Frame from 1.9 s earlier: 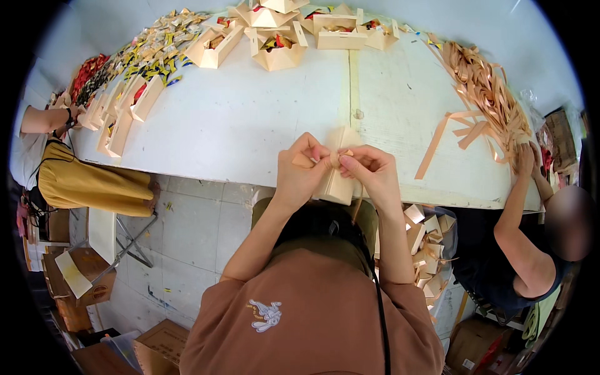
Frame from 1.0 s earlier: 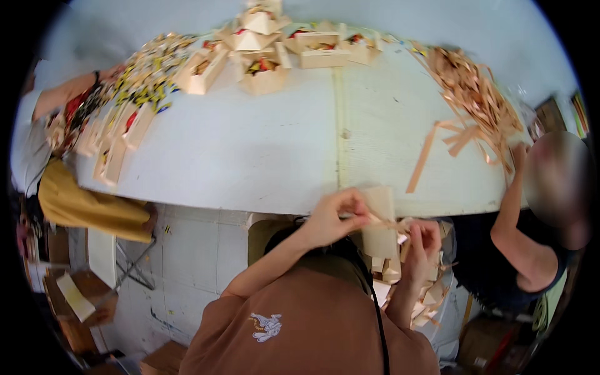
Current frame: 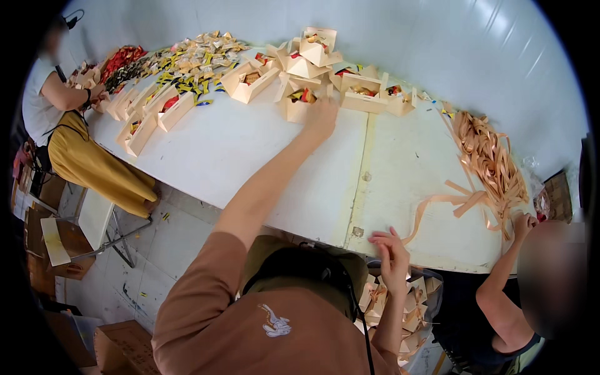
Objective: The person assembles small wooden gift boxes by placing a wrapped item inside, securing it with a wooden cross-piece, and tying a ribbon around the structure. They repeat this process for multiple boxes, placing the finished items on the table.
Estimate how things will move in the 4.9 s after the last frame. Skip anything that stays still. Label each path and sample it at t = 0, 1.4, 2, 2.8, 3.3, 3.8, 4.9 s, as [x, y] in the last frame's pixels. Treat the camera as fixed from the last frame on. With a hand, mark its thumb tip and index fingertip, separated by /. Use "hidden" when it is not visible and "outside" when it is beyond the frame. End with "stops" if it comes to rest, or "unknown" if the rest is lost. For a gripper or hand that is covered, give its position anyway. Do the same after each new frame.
cream gift box with candies: [302, 100] [305, 180] [305, 183] [305, 182] [306, 182] [306, 184] [316, 203]
peach satin ribbon: [425, 201] [411, 195] [406, 198] [400, 197] [401, 198] [397, 197] [367, 216]
left hand: [331, 116]/[330, 105] [334, 191]/[334, 188] [340, 203]/[336, 195] [329, 202]/[333, 191] [328, 200]/[334, 190] [340, 202]/[335, 200] [297, 166]/[298, 164]
right hand: [382, 241]/[377, 242] [342, 191]/[338, 205] [350, 190]/[342, 203] [343, 196]/[337, 207] [337, 199]/[333, 205] [343, 201]/[337, 206] [327, 164]/[332, 164]

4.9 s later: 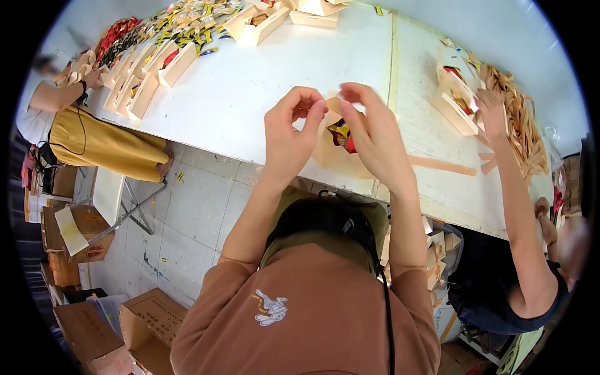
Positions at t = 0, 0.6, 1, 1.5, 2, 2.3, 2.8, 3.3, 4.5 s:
cream gift box with candies: [343, 145] [345, 147] [350, 145] [350, 146] [353, 150] [358, 154] [357, 163] [364, 167] [365, 151]
peach satin ribbon: [417, 161] [414, 165] [408, 162] [349, 125] [357, 140] [360, 143] [378, 136] [370, 137] [372, 140]
left hand: [318, 104]/[318, 103] [326, 130]/[334, 113] [321, 129]/[325, 111] [260, 117]/[266, 106] [294, 127]/[291, 133] [264, 95]/[275, 105] [378, 132]/[379, 122] [372, 116]/[375, 116] [337, 129]/[325, 135]
right hand: [352, 101]/[357, 102] [335, 119]/[341, 125] [330, 122]/[337, 129] [382, 124]/[394, 112] [409, 153]/[410, 165] [460, 156]/[456, 163] [394, 114]/[391, 114] [386, 154]/[381, 153] [425, 124]/[417, 130]

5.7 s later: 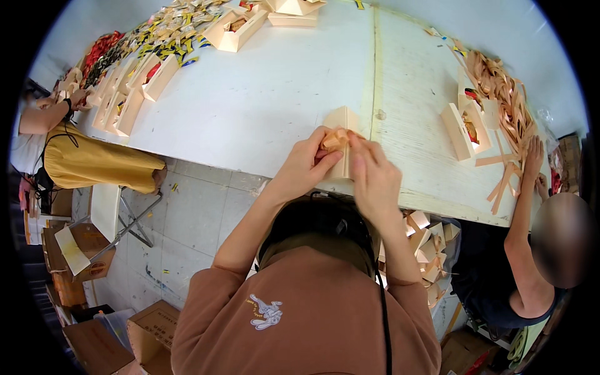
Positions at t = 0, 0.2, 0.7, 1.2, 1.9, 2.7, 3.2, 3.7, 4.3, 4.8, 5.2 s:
cream gift box with candies: [339, 143] [335, 149] [341, 153] [341, 161] [336, 154] [340, 159] [351, 164] [349, 162] [414, 259] hidden hidden
peach satin ribbon: [336, 140] [339, 139] [349, 144] [344, 157] [341, 149] [350, 157] [358, 160] [353, 158] [416, 267] hidden hidden
left hand: [339, 151]/[340, 136] [317, 145]/[317, 145] [327, 151]/[324, 153] [325, 162]/[316, 170] [319, 157]/[322, 155] [343, 152]/[329, 151] [349, 160]/[335, 160] [349, 164]/[332, 156] [378, 245]/[388, 231] outside unknown
right hand: [355, 156]/[356, 132] [373, 144]/[378, 136] [377, 150]/[370, 172] [383, 123]/[379, 151] [368, 152]/[367, 131] [362, 177]/[368, 164] [363, 165]/[369, 156] [356, 168]/[361, 161] [437, 280]/[435, 276] [407, 216]/[411, 208] [356, 146]/[356, 141]

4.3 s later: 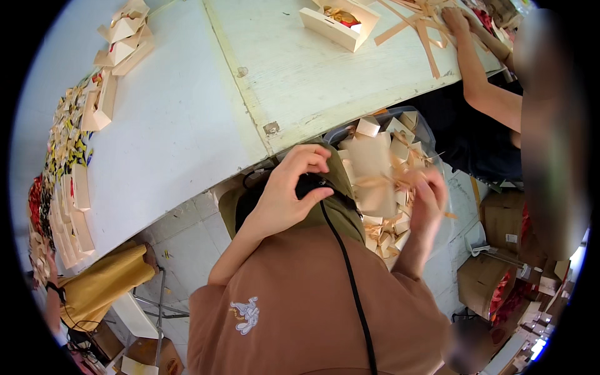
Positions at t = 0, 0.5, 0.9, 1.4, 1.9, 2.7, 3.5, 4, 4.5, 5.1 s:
cream gift box with candies: [98, 101] [98, 101] [98, 101] [98, 101] [98, 101] [108, 137] [118, 81] [127, 76] [182, 35] [244, 1]
stack of open cream gift boxes: [127, 39] [127, 39] [127, 39] [127, 39] [127, 39] [142, 30] [140, 28] [145, 31] outside outside
left hand: [322, 188]/[318, 170] outside unknown
right hand: [411, 180]/[407, 178] [331, 141]/[329, 131] [242, 115]/[238, 112] [195, 21]/[187, 10] outside [175, 8]/[172, 12] [181, 1]/[175, 4] outside outside outside

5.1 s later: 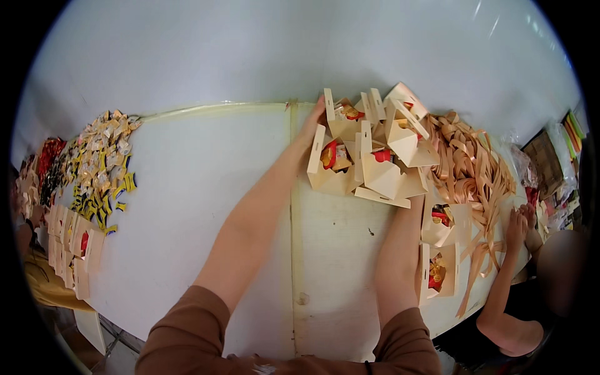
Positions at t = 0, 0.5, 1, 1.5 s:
cream gift box with candies: [333, 162] [331, 156] [346, 147] [358, 154]
stack of open cream gift boxes: [393, 147] [393, 154] [405, 171] [410, 190]
left hand: [325, 104]/[330, 104] [331, 211]/[295, 157] [371, 196]/[321, 158] [389, 219]/[370, 191]
right hand: [422, 143]/[406, 127] [432, 156]/[418, 140] [420, 194]/[415, 185] [377, 231]/[389, 216]

